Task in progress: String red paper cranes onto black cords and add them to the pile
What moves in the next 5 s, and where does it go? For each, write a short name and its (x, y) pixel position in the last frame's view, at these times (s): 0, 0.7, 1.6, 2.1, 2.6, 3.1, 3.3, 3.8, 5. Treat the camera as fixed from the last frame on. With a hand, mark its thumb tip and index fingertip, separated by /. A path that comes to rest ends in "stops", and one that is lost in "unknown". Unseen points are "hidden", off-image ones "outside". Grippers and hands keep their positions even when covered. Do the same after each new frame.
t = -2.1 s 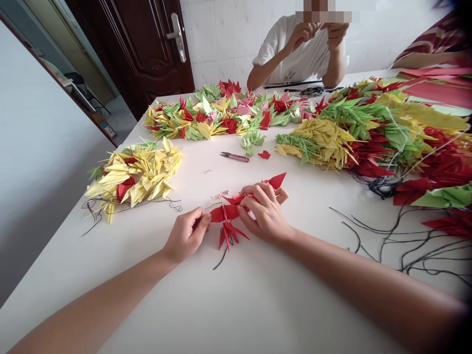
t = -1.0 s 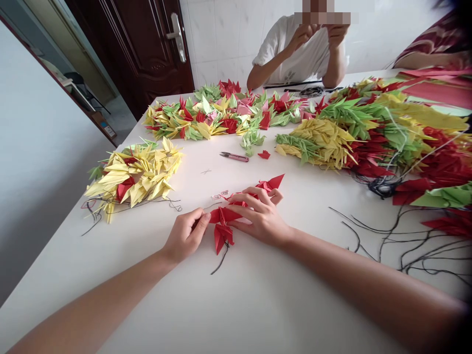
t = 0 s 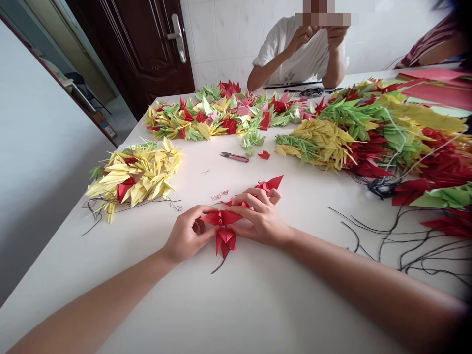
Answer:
string of red paper cranes: (229, 216) (228, 215) (228, 218) (229, 216) (229, 216) (231, 212) (231, 212) (226, 218) (233, 227)
left hand: (218, 226)/(219, 213) (215, 222)/(217, 216) (216, 222)/(219, 229) (214, 219)/(214, 226) (214, 218)/(210, 227) (212, 215)/(205, 230) (214, 218)/(210, 230) (211, 222)/(216, 227) (214, 226)/(207, 240)
right hand: (227, 221)/(228, 210) (232, 216)/(230, 210) (231, 217)/(231, 221) (237, 206)/(238, 215) (235, 208)/(239, 216) (238, 202)/(242, 213) (241, 203)/(241, 212) (237, 210)/(228, 208) (235, 215)/(250, 224)

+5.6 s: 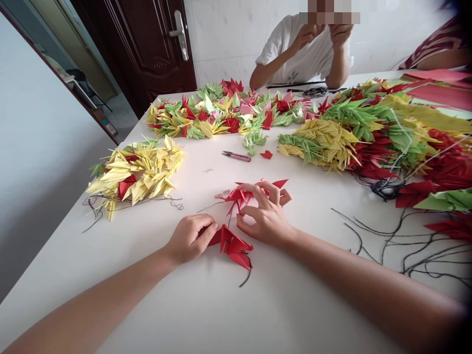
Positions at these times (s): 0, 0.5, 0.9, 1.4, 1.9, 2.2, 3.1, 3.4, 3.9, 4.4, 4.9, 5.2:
string of red paper cranes: (232, 231) (231, 212) (228, 217) (229, 222) (223, 221) (226, 220) (230, 218) (228, 219) (231, 228) (234, 234) stops
left hand: (215, 223)/(206, 238) (217, 219)/(214, 212) (214, 219)/(217, 222) (211, 221)/(216, 226) (215, 217)/(216, 224) (217, 219)/(215, 226) (214, 218)/(212, 226) (214, 218)/(214, 227) (216, 225)/(226, 230) (217, 238)/(219, 242) (218, 220)/(216, 213) (217, 217)/(218, 223)
right hand: (241, 211)/(247, 219) (243, 207)/(243, 214) (241, 223)/(232, 212) (230, 219)/(224, 208) (247, 209)/(232, 192) (234, 226)/(242, 221) (251, 203)/(251, 213) (253, 204)/(241, 202) (246, 206)/(229, 194) (243, 211)/(241, 203) (242, 203)/(245, 211) (232, 216)/(238, 215)

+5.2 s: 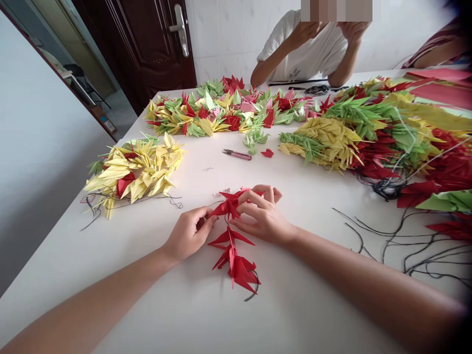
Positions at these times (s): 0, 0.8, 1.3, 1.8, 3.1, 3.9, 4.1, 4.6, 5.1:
string of red paper cranes: (232, 235) (230, 234) (231, 235) (230, 235) (232, 232) (232, 232) (231, 236) (231, 240) (230, 245)
left hand: (218, 216)/(218, 222) (209, 215)/(209, 229) (212, 223)/(207, 236) (213, 223)/(208, 235) (212, 217)/(207, 231) (211, 218)/(204, 231) (215, 221)/(205, 233) (215, 221)/(206, 235) (213, 223)/(202, 236)
right hand: (232, 215)/(239, 214) (236, 209)/(231, 206) (239, 210)/(233, 208) (249, 201)/(245, 199) (251, 205)/(255, 215) (251, 205)/(256, 216) (242, 212)/(244, 220) (252, 216)/(238, 215) (243, 205)/(236, 205)

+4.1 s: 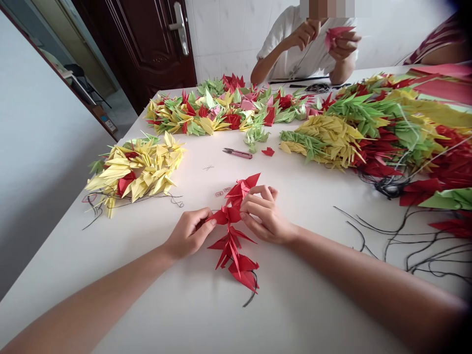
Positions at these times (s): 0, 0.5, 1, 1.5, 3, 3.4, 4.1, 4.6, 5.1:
string of red paper cranes: (232, 234) (232, 239) (230, 244) (234, 236) (244, 261) (253, 261) (252, 262) (250, 261) (249, 259)
left hand: (215, 220)/(206, 232) (216, 220)/(207, 234) (214, 222)/(203, 235) (215, 215)/(220, 222) (214, 237)/(228, 240) (222, 230)/(220, 220) (219, 225)/(221, 228) (214, 227)/(204, 237) (217, 223)/(209, 237)
right hand: (243, 211)/(245, 219) (252, 215)/(239, 214) (244, 204)/(236, 204) (256, 204)/(240, 192) (240, 205)/(239, 208) (236, 212)/(231, 215) (244, 216)/(230, 212) (243, 228)/(256, 231) (239, 231)/(250, 230)

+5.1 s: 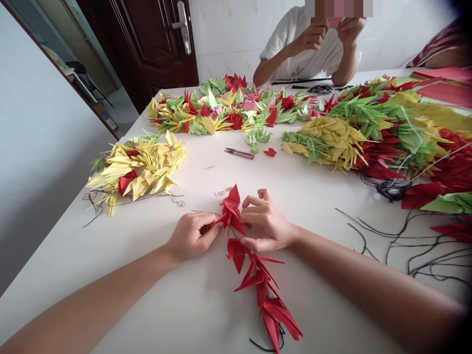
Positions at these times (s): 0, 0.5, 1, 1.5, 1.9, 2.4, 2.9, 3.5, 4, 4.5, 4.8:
string of red paper cranes: (251, 260) (244, 257) (244, 257) (244, 256) (244, 258) (244, 260) (244, 260) (248, 271) (248, 271) (256, 275) (254, 273)
left hand: (218, 223)/(210, 237) (218, 215)/(210, 231) (214, 212)/(205, 228) (213, 210)/(207, 229) (216, 215)/(209, 231) (219, 219)/(217, 228) (217, 217)/(218, 225) (221, 227)/(224, 234) (221, 233)/(222, 241) (225, 229)/(212, 236) (223, 227)/(212, 234)
right hand: (241, 231)/(252, 230) (242, 220)/(253, 227) (248, 205)/(250, 214) (252, 204)/(254, 212) (253, 208)/(257, 217) (241, 222)/(245, 229) (248, 213)/(253, 222) (236, 223)/(226, 219) (245, 207)/(230, 201) (237, 212)/(240, 214) (233, 219)/(229, 215)

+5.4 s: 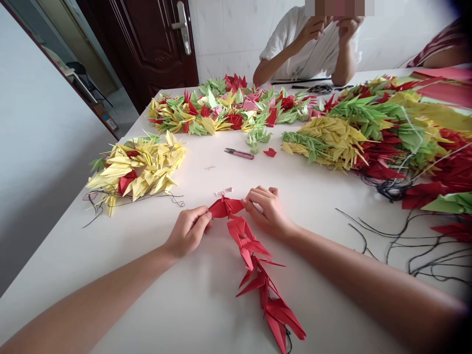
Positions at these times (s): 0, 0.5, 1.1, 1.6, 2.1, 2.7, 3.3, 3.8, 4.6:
left hand: (209, 212)/(206, 230) (205, 211)/(203, 230) (206, 211)/(203, 229) (208, 212)/(206, 229) (206, 210)/(203, 223) (210, 212)/(206, 226) (209, 211)/(205, 224) (204, 208)/(201, 221) (208, 222)/(203, 232)
right hand: (243, 200)/(250, 212) (245, 198)/(257, 211) (245, 197)/(259, 210) (247, 199)/(254, 209) (250, 195)/(258, 208) (257, 186)/(262, 205) (251, 205)/(256, 213) (256, 198)/(261, 205) (253, 201)/(269, 217)

